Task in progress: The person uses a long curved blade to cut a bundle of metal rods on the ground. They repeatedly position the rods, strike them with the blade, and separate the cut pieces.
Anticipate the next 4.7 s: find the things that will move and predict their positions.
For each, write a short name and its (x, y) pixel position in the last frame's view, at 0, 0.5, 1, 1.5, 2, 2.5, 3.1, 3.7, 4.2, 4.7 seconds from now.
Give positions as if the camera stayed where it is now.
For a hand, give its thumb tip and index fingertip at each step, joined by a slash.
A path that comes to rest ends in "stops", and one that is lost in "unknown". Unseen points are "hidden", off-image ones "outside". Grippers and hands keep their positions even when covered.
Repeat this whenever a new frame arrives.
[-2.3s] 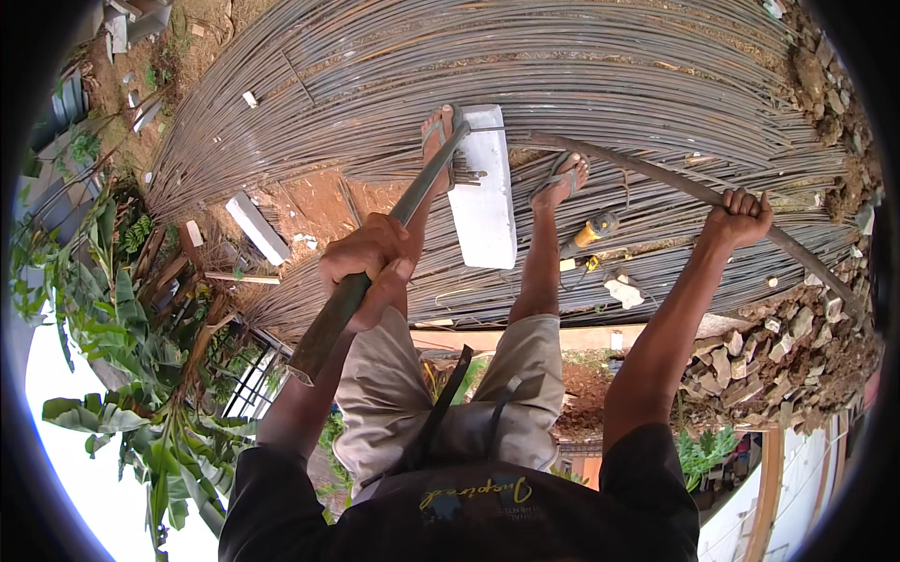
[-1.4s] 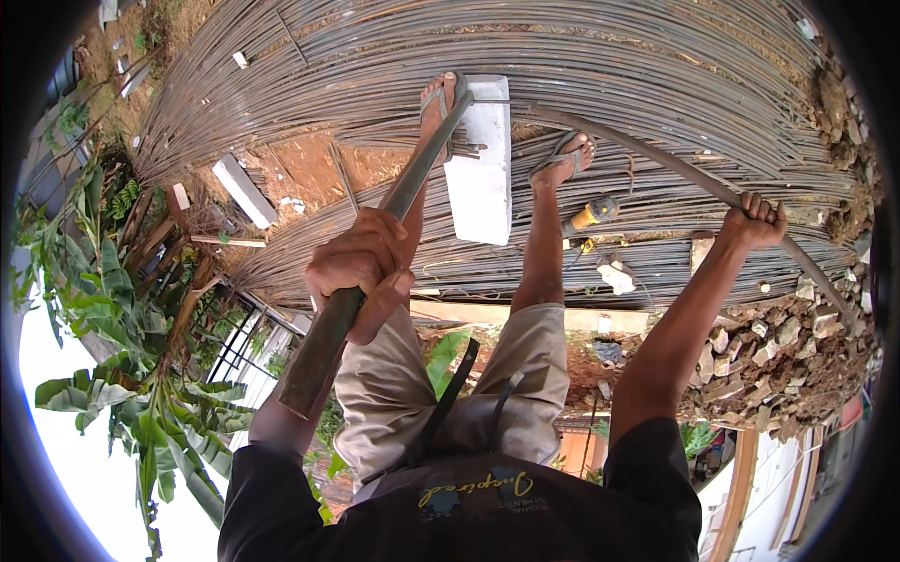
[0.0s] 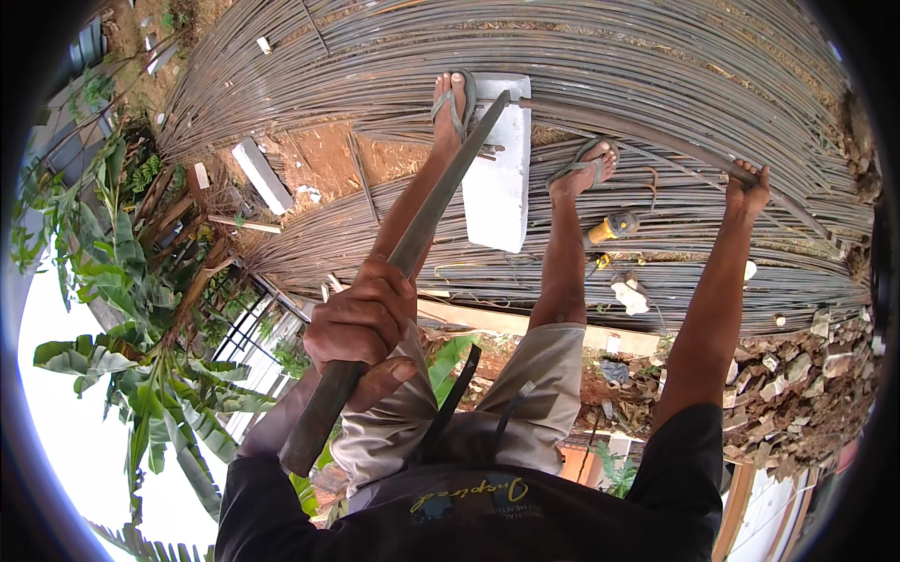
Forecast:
gray-green metal pipe: (415, 239) (465, 265) (469, 250) (474, 267) (425, 292) (516, 275) (611, 388) (595, 415) (612, 415) (610, 381)
long rusty steel bending bar: (682, 146) (693, 148) (693, 181) (725, 164) (722, 157) (731, 167) (751, 267) (719, 328) (719, 296) (726, 290)
short rebar piece: (520, 100) (518, 101) (506, 101) (460, 88) (443, 99) (479, 96) (632, 324) (579, 328) (547, 330) (485, 263)
left hand: (420, 369)/(383, 366) (460, 477)/(424, 454) (511, 442)/(469, 441) (483, 454)/(468, 445) (442, 504)/(417, 488) (551, 487)/(535, 478) (637, 426)/(601, 439) (643, 408)/(601, 417) (663, 417)/(623, 416) (689, 423)/(656, 420)
right hand: (767, 169)/(757, 169) (789, 187)/(778, 182) (786, 226)/(778, 231) (828, 221)/(821, 226) unknown

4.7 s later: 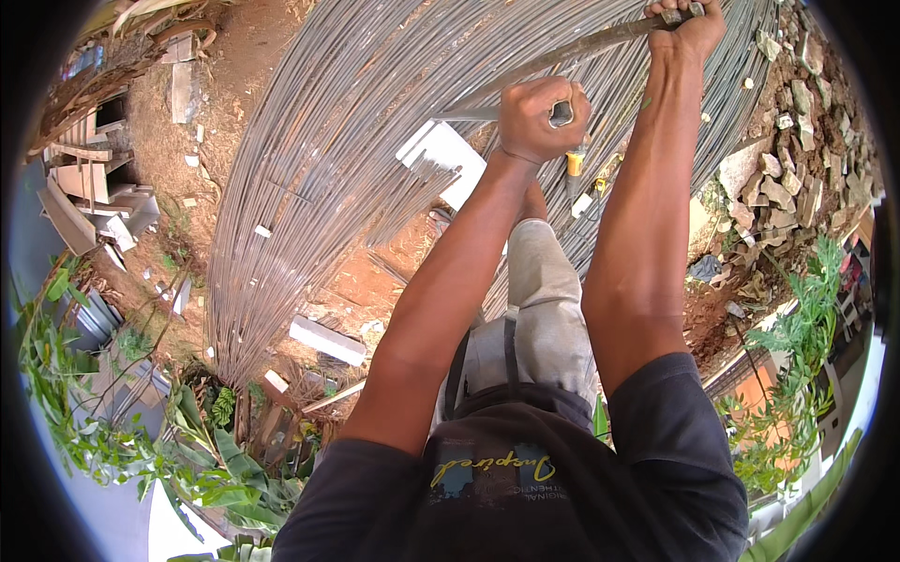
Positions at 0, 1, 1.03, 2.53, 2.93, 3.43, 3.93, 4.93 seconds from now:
gray-green metal pipe: (506, 114) (450, 131) (458, 131) (487, 125) (461, 121) (412, 195) (477, 168) (441, 156)
long rusty steel bending bar: (562, 55) (559, 102) (561, 102) (534, 71) (513, 57) (511, 60) (511, 63) (521, 64)
short rebar piece: (419, 138) (368, 136) (373, 139) hidden hidden hidden hidden hidden
left hand: (582, 86)/(566, 107) (581, 144)/(570, 149) (590, 144)/(580, 149) (543, 133)/(542, 129) (509, 119)/(513, 113) (431, 198)/(441, 192) (469, 169)/(482, 152) (442, 162)/(452, 138)
right hand: outside/(694, 10) (721, 87)/(689, 91) (724, 88)/(693, 91) (651, 70)/(648, 77) (638, 37)/(634, 45) (632, 38)/(629, 48) (630, 32)/(625, 42) (643, 50)/(633, 55)

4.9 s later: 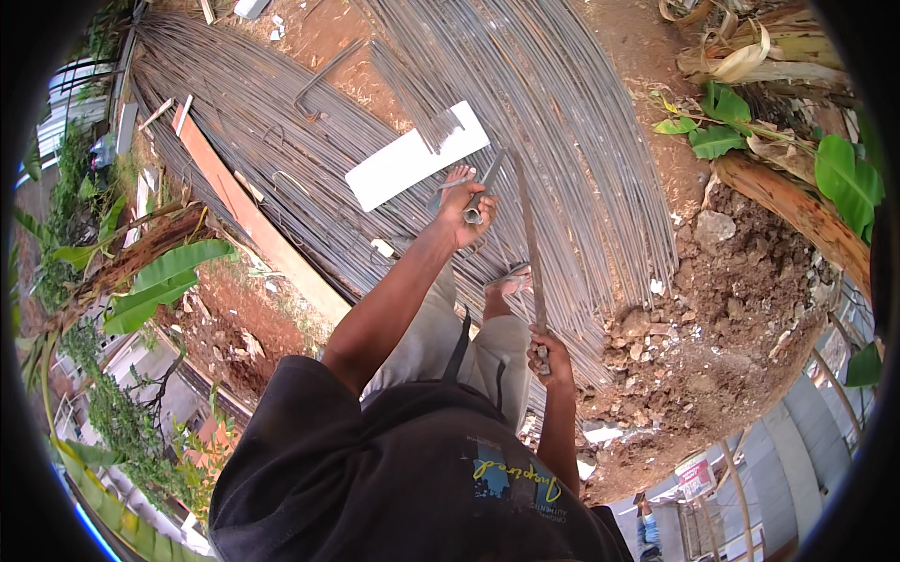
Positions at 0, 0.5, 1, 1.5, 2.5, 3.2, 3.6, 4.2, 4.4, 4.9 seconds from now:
gray-green metal pipe: (485, 185) (495, 189) (526, 208) (526, 202) (512, 182) (533, 182) (540, 172) (535, 176) (530, 173) (527, 171)
long rusty steel bending bar: (533, 253) (529, 256) (550, 289) (559, 282) (559, 258) (577, 259) (591, 241) (566, 184) (556, 179) (534, 158)
left hand: (481, 187)/(496, 197) (499, 192)/(505, 201) (539, 235)/(543, 240) (557, 237)/(563, 250) (540, 213)/(545, 223) (556, 196)/(567, 211) (572, 194)/(583, 205) (564, 194)/(576, 217) (564, 202)/(574, 227) (557, 199)/(569, 222)
right hand: (536, 336)/(531, 328) (527, 338)/(519, 328) (556, 319)/(543, 318) (567, 299)/(558, 304) (574, 280)/(560, 288) (590, 268)/(571, 280) (608, 255)/(594, 259) (605, 237)/(591, 239) (601, 237)/(588, 241) (581, 208)/(566, 214)

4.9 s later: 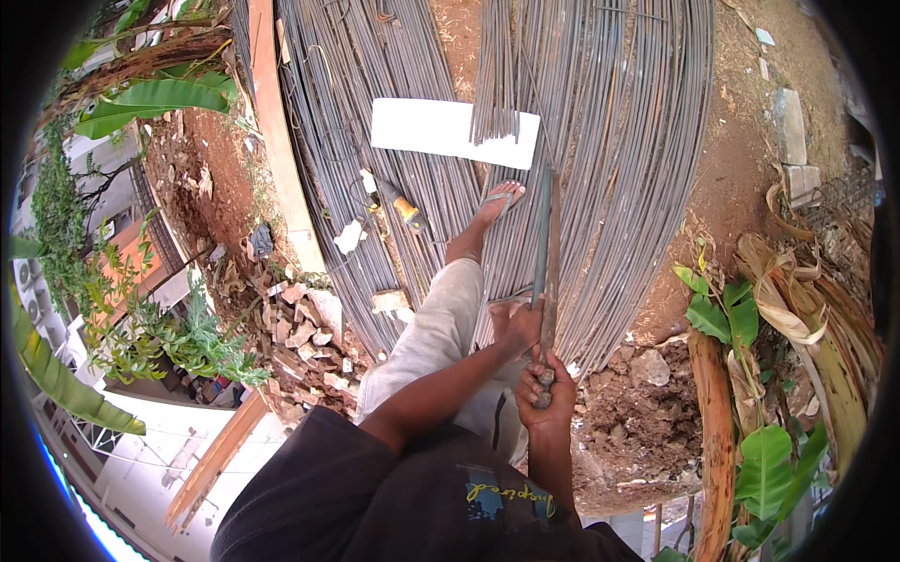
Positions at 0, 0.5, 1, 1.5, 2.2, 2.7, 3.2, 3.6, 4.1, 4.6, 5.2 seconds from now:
gray-green metal pipe: (540, 246) (569, 207) (557, 102) (592, 65) (575, 90) (551, 145) (547, 124) (543, 118) (542, 63) (538, 9) (592, 119)
long rusty steel bending bar: (553, 274) (565, 139) (580, 13) (634, 15) (612, 110) (606, 132) (647, 157) (637, 155) (646, 145) (642, 162) (663, 189)
short rebar piece: hidden (532, 62) outside outside (530, 6) (518, 26) (560, 44) (558, 43) (549, 31) (534, 44) (518, 59)
left hand: (544, 295)/(539, 315) (554, 271)/(544, 286) (583, 145)/(579, 173) (613, 101)/(621, 125) (590, 114)/(601, 132) (563, 123)/(569, 127) (551, 111)/(558, 104) (551, 97)/(572, 89) (599, 18)/(610, 56) outside/(568, 17) (663, 139)/(636, 154)
right hand: (553, 351)/(536, 348) (583, 192)/(562, 189) (638, 38)/(609, 28) (685, 57)/(655, 50) (646, 195)/(628, 195) (666, 228)/(645, 202) (680, 249)/(675, 221) (664, 253)/(664, 226) (675, 218)/(669, 217) (672, 234)/(663, 253) (703, 190)/(688, 211)

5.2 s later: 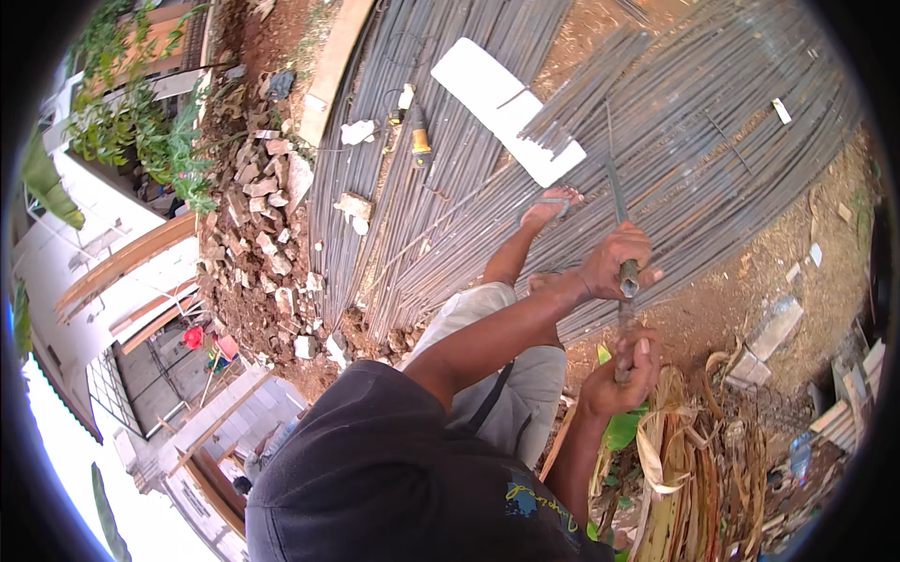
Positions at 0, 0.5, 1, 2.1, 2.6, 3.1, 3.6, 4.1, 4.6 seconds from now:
gray-green metal pipe: (622, 218) (587, 214) (610, 187) (615, 177) (607, 164) (599, 157) (553, 133) (518, 153) (520, 374)
long rusty steel bending bar: (624, 320) (602, 249) (617, 159) outside (581, 2) outside (680, 167) (615, 356) (544, 374)
left hand: (658, 280)/(629, 271) (615, 288)/(599, 283) (632, 283)/(620, 272) (637, 274)/(628, 262) (639, 272)/(630, 252) (630, 252)/(617, 239) (581, 147)/(565, 147) (509, 144)/(511, 158) (499, 407)/(496, 401)
right hand: (650, 347)/(628, 350) (640, 316)/(634, 323) (623, 246)/(629, 288) outside outside outside unknown

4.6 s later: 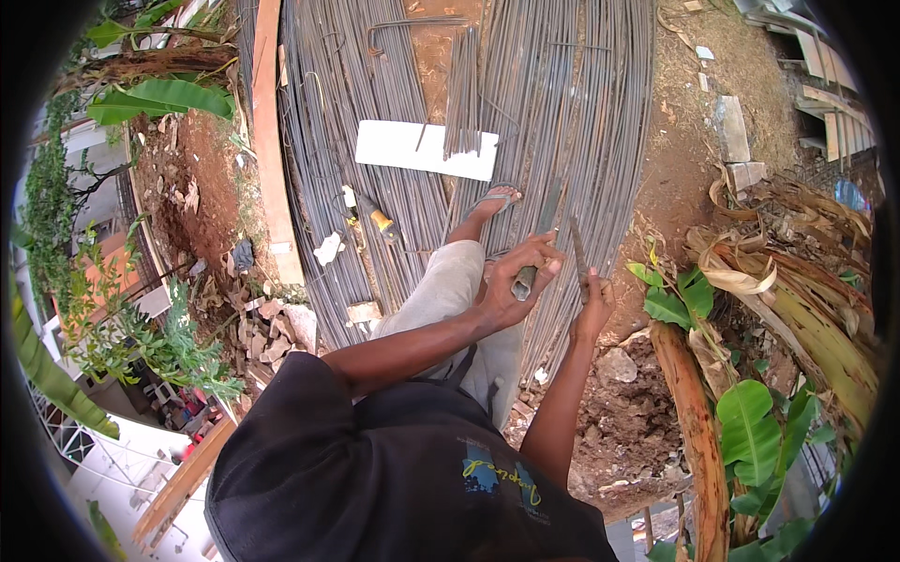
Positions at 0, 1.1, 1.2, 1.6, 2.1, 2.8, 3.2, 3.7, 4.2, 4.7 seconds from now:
gray-green metal pipe: (543, 229) (526, 206) (524, 216) (518, 234) (512, 233) (502, 247) (505, 242) (497, 245) (494, 240) (489, 247)
long rusty steel bending bar: (581, 260) (538, 247) (540, 244) (535, 238) (527, 240) (515, 252) (516, 249) (509, 253) (504, 247) (498, 254)
short rebar piece: (499, 112) (499, 112) (499, 112) (499, 112) (475, 93) (364, 36) (413, 43) stops
short straight rebar piece: hidden hidden hidden hidden hidden hidden hidden (448, 117) (476, 154) (468, 154)
left hand: (553, 267)/(549, 270) (526, 267)/(529, 257) (526, 249)/(525, 243) (518, 150)/(508, 145) (476, 72)/(471, 87) (354, 45)/(354, 58) (447, 116)/(469, 110) (449, 118)/(458, 122) (477, 178)/(488, 181) (470, 181)/(484, 183)
right hand: (594, 272)/(588, 283) (531, 266)/(522, 258) (530, 267)/(520, 259) (503, 272)/(500, 269) (497, 263)/(495, 263) (487, 270)/(486, 272) (487, 263)/(484, 266) (475, 262)/(472, 266) (469, 255)/(467, 258) (462, 262)/(463, 264)

